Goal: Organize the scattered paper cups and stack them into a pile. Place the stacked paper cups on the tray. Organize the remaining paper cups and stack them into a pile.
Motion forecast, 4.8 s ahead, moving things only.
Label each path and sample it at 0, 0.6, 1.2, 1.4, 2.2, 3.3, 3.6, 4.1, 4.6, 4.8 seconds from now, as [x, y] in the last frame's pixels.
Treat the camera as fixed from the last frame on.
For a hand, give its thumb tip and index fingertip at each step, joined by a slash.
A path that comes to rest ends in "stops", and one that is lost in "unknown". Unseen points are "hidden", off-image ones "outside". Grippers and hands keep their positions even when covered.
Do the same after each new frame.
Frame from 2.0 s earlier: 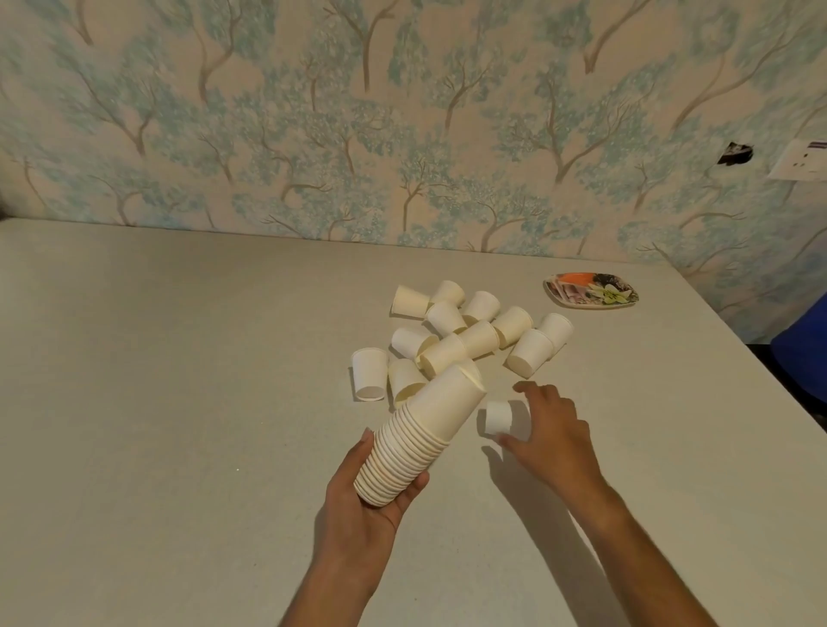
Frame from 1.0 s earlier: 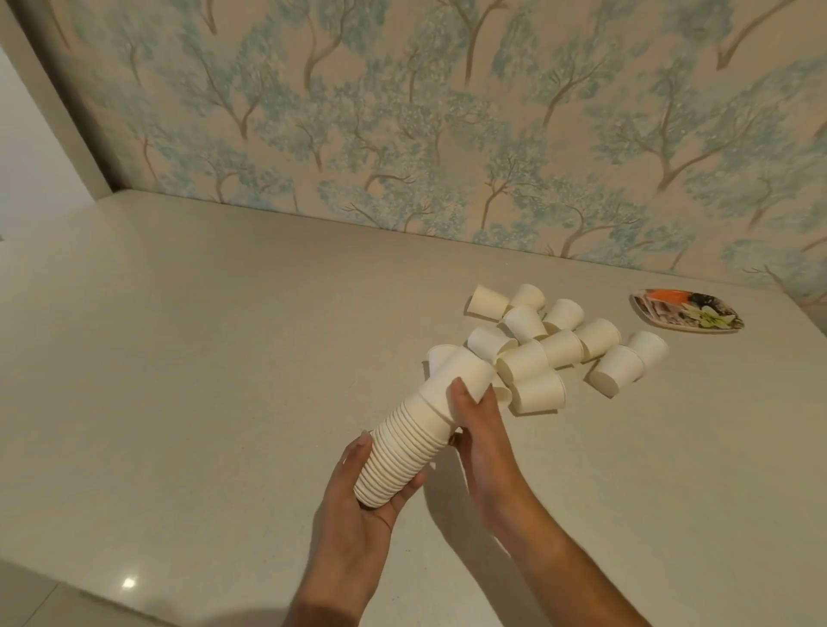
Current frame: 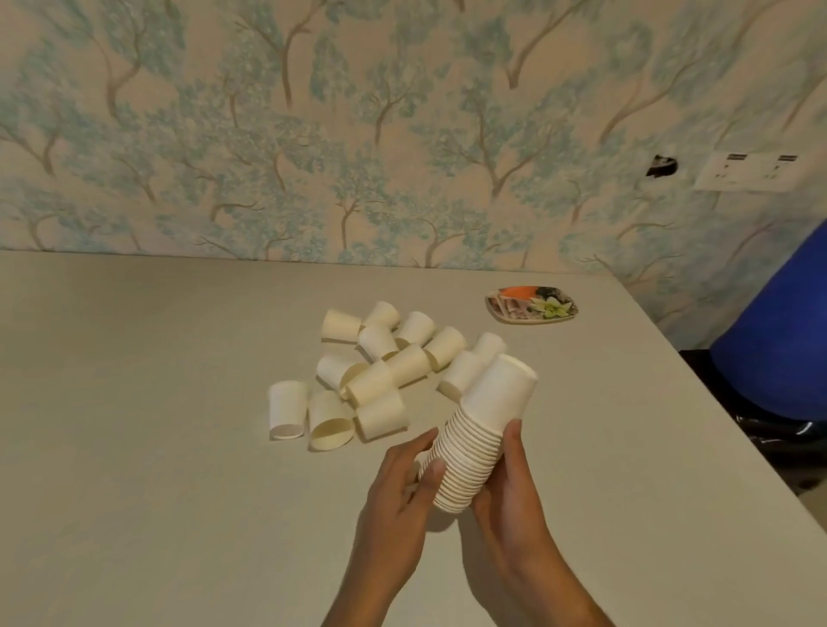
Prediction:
tall stack of white paper cups: [478, 433] [571, 343] [544, 270] [536, 270] [524, 277] stops
white paper cup: [287, 408] [287, 408] [287, 408] [287, 408] [287, 408] [287, 408] [287, 408] [289, 406] [258, 405] [238, 431]
white paper cup: [329, 419] [329, 419] [329, 419] [329, 419] [329, 419] [329, 419] [329, 419] [329, 419] [329, 422] [308, 419]
left hand: [435, 454]/[428, 424] [584, 382]/[558, 345] [550, 303]/[528, 276] [543, 300]/[522, 274] [508, 285]/[481, 274] [321, 431]/[326, 436] [275, 422]/[253, 412] [291, 424]/[285, 365] [242, 403]/[226, 370] [190, 430]/[210, 418]
right hand: [504, 425]/[461, 414] [591, 340]/[571, 328] [560, 270]/[550, 259] [553, 266]/[544, 256] [564, 309]/[563, 291] [386, 463]/[385, 450] [332, 441]/[331, 427] [312, 429]/[313, 417] [295, 422]/[320, 398] [280, 418]/[309, 386]

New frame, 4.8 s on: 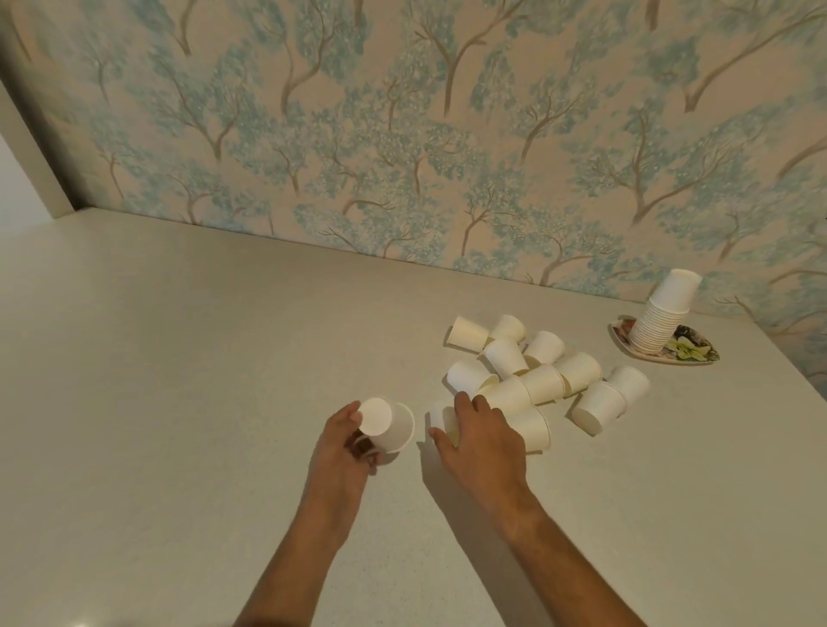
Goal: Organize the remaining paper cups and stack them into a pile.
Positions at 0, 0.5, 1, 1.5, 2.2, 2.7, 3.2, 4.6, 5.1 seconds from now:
white paper cup: [385, 424] [368, 452] [429, 469] hidden hidden hidden hidden hidden hidden
short stack of white paper cups: hidden hidden hidden [451, 473] [439, 478] [451, 481] [440, 475] [470, 488] [438, 457]
white paper cup: [445, 424] [438, 445] [479, 436] [455, 465] hidden hidden hidden hidden hidden
white paper cup: [530, 429] [530, 429] [530, 429] [530, 429] [517, 445] [529, 461] [539, 444] [474, 480] hidden
white paper cup: [507, 397] [507, 397] [507, 397] [507, 397] [507, 397] [507, 397] [507, 397] [507, 397] [510, 419]
left hand: [358, 417]/[362, 407] [342, 457]/[354, 441] [423, 463]/[405, 447] [404, 460]/[415, 438] [395, 460]/[396, 441] [435, 458]/[431, 447] [420, 462]/[435, 467] [422, 433]/[470, 446] [426, 440]/[440, 432]
right hand: [431, 420]/[456, 393] [430, 475]/[439, 418] [472, 434]/[499, 397] [488, 454]/[492, 433] [503, 461]/[513, 424] [510, 483]/[531, 444] [521, 446]/[529, 414] [459, 506]/[488, 449] [520, 434]/[521, 391]

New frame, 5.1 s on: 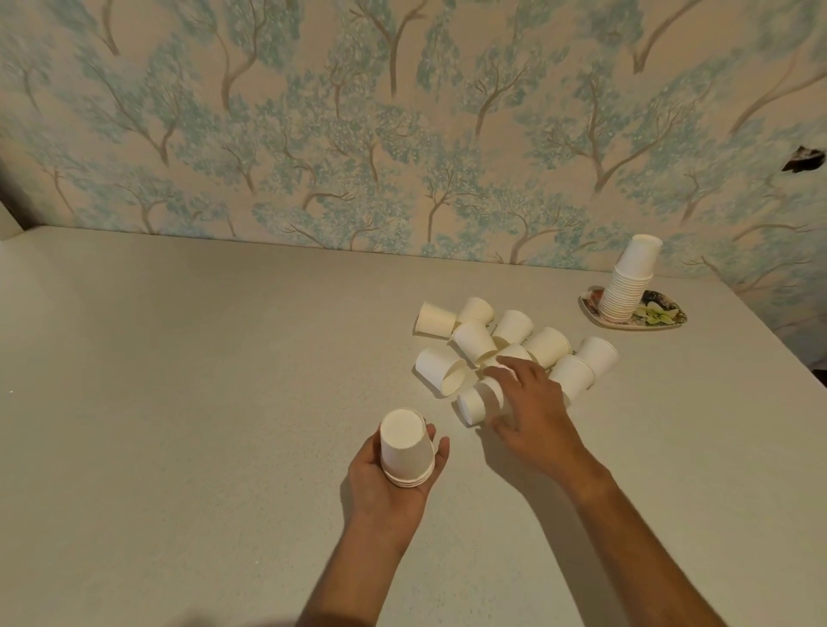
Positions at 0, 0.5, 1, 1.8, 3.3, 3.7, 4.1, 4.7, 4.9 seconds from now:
short stack of white paper cups: [406, 449] [413, 447] [451, 459] [521, 462] [558, 474] [537, 458] [532, 441] [515, 418] [515, 415]
white paper cup: [571, 378] [571, 378] [571, 378] [574, 386] [561, 467] hidden hidden hidden hidden
white paper cup: [596, 356] [596, 356] [596, 356] [596, 356] [596, 356] [597, 363] [575, 363] [591, 366] [603, 334]
left hand: [391, 433]/[407, 423] [409, 427]/[413, 421] [449, 430]/[453, 420] [514, 439]/[513, 430] [535, 441]/[546, 434] [520, 441]/[535, 431] [522, 424]/[531, 414] [505, 402]/[511, 396] [515, 394]/[507, 392]
right hand: [488, 417]/[486, 373] [465, 408]/[477, 367] [475, 426]/[502, 391] [566, 408]/[583, 366] [592, 445]/[585, 441] [622, 388]/[629, 359] [578, 380]/[588, 338] [591, 384]/[606, 353] [604, 332]/[616, 314]

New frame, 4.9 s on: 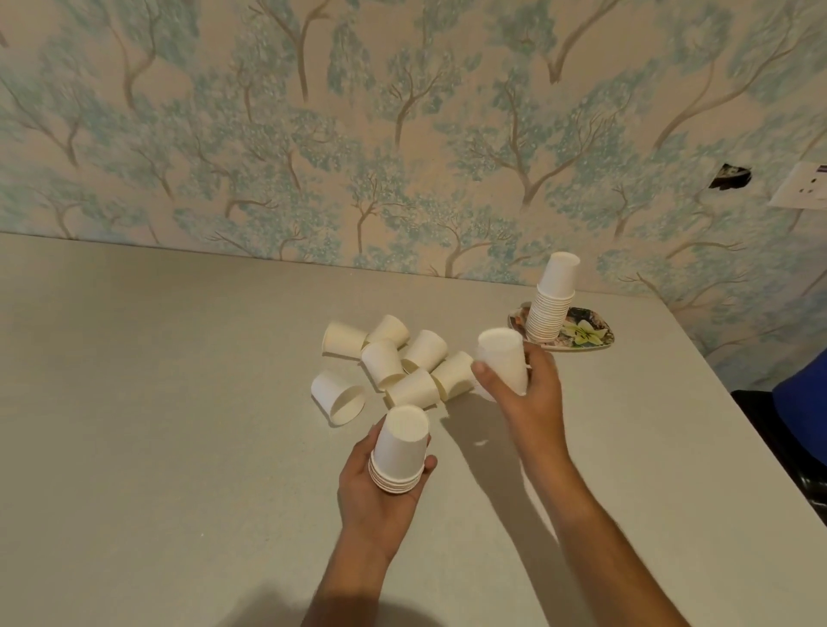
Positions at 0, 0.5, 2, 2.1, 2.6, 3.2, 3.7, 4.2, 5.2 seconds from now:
short stack of white paper cups: [399, 450] [359, 441] [307, 436] [296, 432] [266, 424] [282, 413] [276, 406] [263, 401] [271, 417]
white paper cup: [501, 361] [369, 422] hidden hidden hidden hidden hidden hidden hidden
white paper cup: [412, 390] [412, 390] [303, 397] [291, 409] hidden hidden hidden hidden hidden
white paper cup: [337, 397] [337, 397] hidden hidden [324, 396] [311, 330] [268, 383] hidden hidden
white paper cup: [382, 363] [382, 363] [382, 363] [382, 363] [382, 363] [382, 363] [382, 363] [370, 357] [277, 370]
left hand: [390, 429]/[403, 421] [344, 408]/[373, 399] [284, 408]/[319, 400] [277, 408]/[316, 402] [235, 413]/[266, 400] [255, 400]/[286, 392] [246, 387]/[287, 382] [231, 391]/[262, 384] [252, 384]/[279, 377]
right hand: [476, 365]/[501, 343] [342, 434]/[373, 380] [283, 413]/[307, 359] [270, 420]/[291, 367] [306, 411]/[312, 371] [304, 314]/[319, 300] [264, 368]/[269, 357] [352, 361]/[369, 336] [263, 356]/[281, 330]

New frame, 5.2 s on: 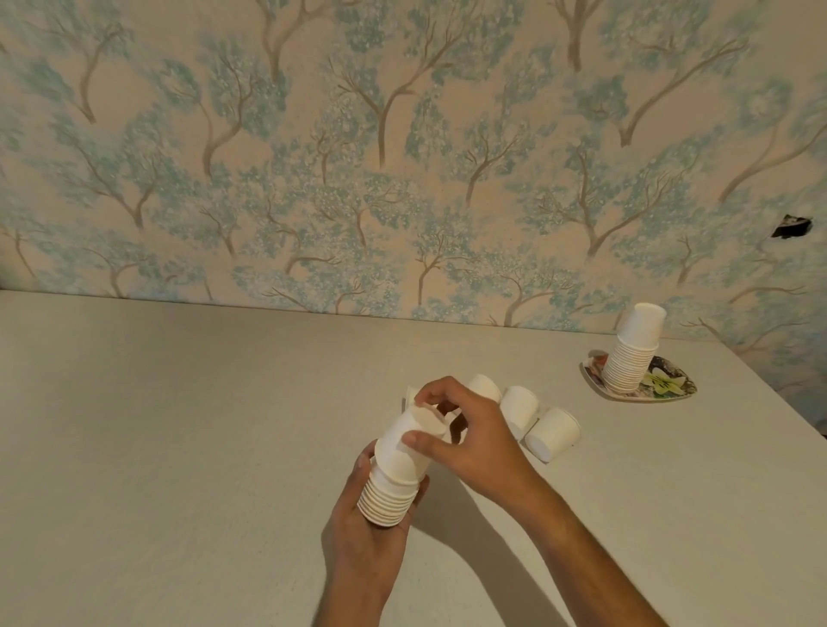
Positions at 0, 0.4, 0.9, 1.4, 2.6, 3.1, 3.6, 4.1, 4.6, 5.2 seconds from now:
short stack of white paper cups: [389, 493] [386, 475] [399, 482] [434, 535] [371, 558] [361, 500] [362, 431] [371, 446] [369, 421] [387, 417]
white paper cup: [552, 434] [552, 434] [549, 434] [519, 501] hidden hidden hidden hidden hidden hidden
white paper cup: [413, 398] [413, 398] [413, 398] [413, 398] [413, 398] [410, 413] [409, 357] [368, 374] hidden hidden
white paper cup: [518, 410] [518, 410] [518, 410] [518, 410] [518, 410] [518, 410] [518, 410] [518, 410] [516, 403] [526, 387]
white paper cup: [482, 389] [480, 405] [480, 404] [480, 404] [468, 421] [475, 388] stops
left hand: [371, 457]/[387, 446] [365, 464]/[382, 450] [379, 473]/[396, 457] [410, 516]/[428, 494] [332, 562]/[369, 528] [335, 490]/[359, 476] [337, 428]/[352, 415] [351, 415]/[359, 411] [353, 419]/[358, 404] [374, 417]/[373, 402]
right hand: [407, 431]/[419, 401] [470, 399]/[476, 390] [535, 440]/[560, 412] [533, 468]/[503, 462] [451, 448]/[451, 400] [430, 424]/[416, 385] [416, 380]/[434, 355] [387, 401]/[400, 368] [489, 410]/[505, 376] [525, 370]/[534, 369]

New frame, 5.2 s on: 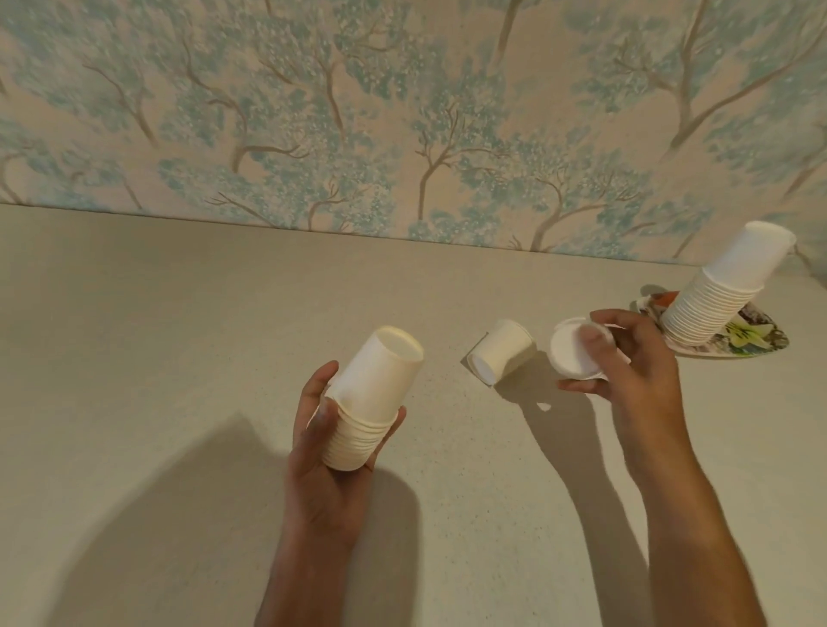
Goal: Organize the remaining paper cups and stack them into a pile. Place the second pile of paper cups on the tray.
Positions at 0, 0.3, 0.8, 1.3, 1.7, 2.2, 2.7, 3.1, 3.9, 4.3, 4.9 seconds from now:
short stack of white paper cups: [370, 398] [403, 408] [420, 414] [402, 400] [418, 406] [410, 427] [426, 398] [561, 486] outside outside outside
white paper cup: [580, 349] [510, 352] [450, 392] hidden hidden hidden hidden hidden hidden hidden hidden
white paper cup: [500, 352] [500, 352] [500, 352] [515, 391] [546, 341] [484, 369] [443, 371] hidden hidden hidden hidden
left hand: [345, 408]/[350, 367] [387, 414]/[379, 372] [410, 411]/[397, 375] [376, 403]/[378, 372] [398, 408]/[391, 375] [419, 413]/[408, 379] [396, 391]/[396, 365] [499, 491]/[480, 406] outside outside outside
right hand: [588, 328]/[597, 324] [541, 317]/[495, 340] [480, 327]/[442, 370] [481, 425]/[510, 351] [571, 316]/[542, 312] [507, 328]/[461, 341] [488, 318]/[467, 325] [571, 532]/[693, 383] outside outside outside

